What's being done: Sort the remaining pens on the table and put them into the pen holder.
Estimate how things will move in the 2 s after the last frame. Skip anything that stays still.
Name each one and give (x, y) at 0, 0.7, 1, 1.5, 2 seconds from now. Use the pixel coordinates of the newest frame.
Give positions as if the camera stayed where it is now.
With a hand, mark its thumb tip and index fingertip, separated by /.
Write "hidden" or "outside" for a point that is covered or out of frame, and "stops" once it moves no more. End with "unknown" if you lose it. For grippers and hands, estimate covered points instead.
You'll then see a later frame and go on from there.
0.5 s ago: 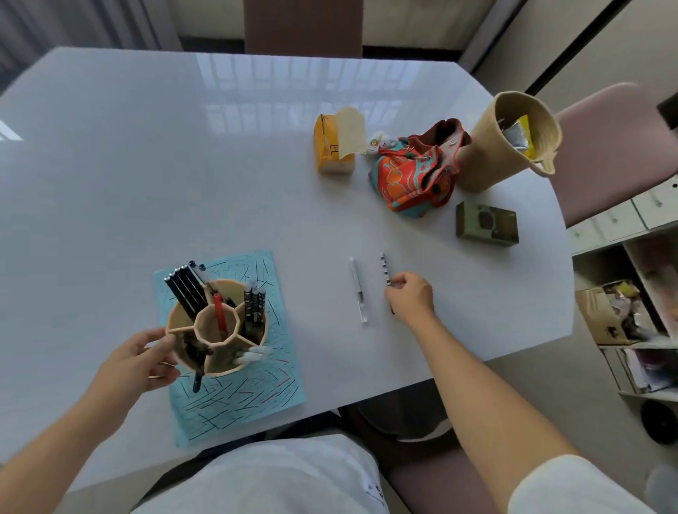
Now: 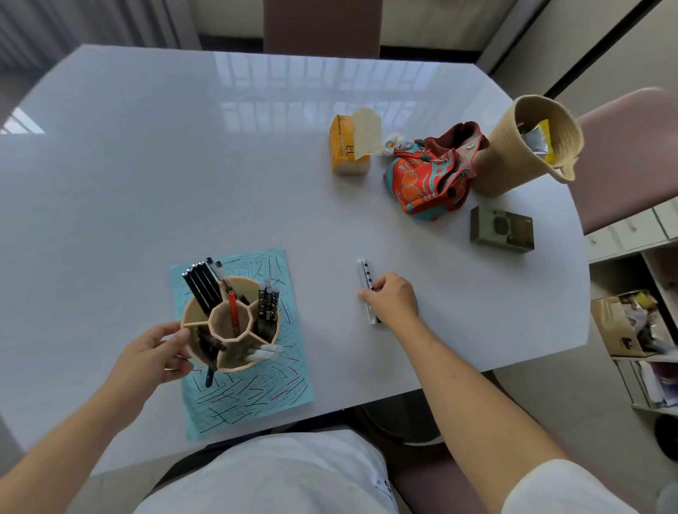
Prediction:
black-and-white patterned pen: (371, 288) (328, 294) (283, 307) (259, 313) (259, 313)
translucent white pen: (367, 293) (338, 294) (302, 307) (338, 306) (253, 347)
right hand: (362, 292)/(374, 291) (324, 282)/(319, 286) (283, 301)/(278, 293) (338, 286)/(321, 299) (285, 330)/(281, 329)

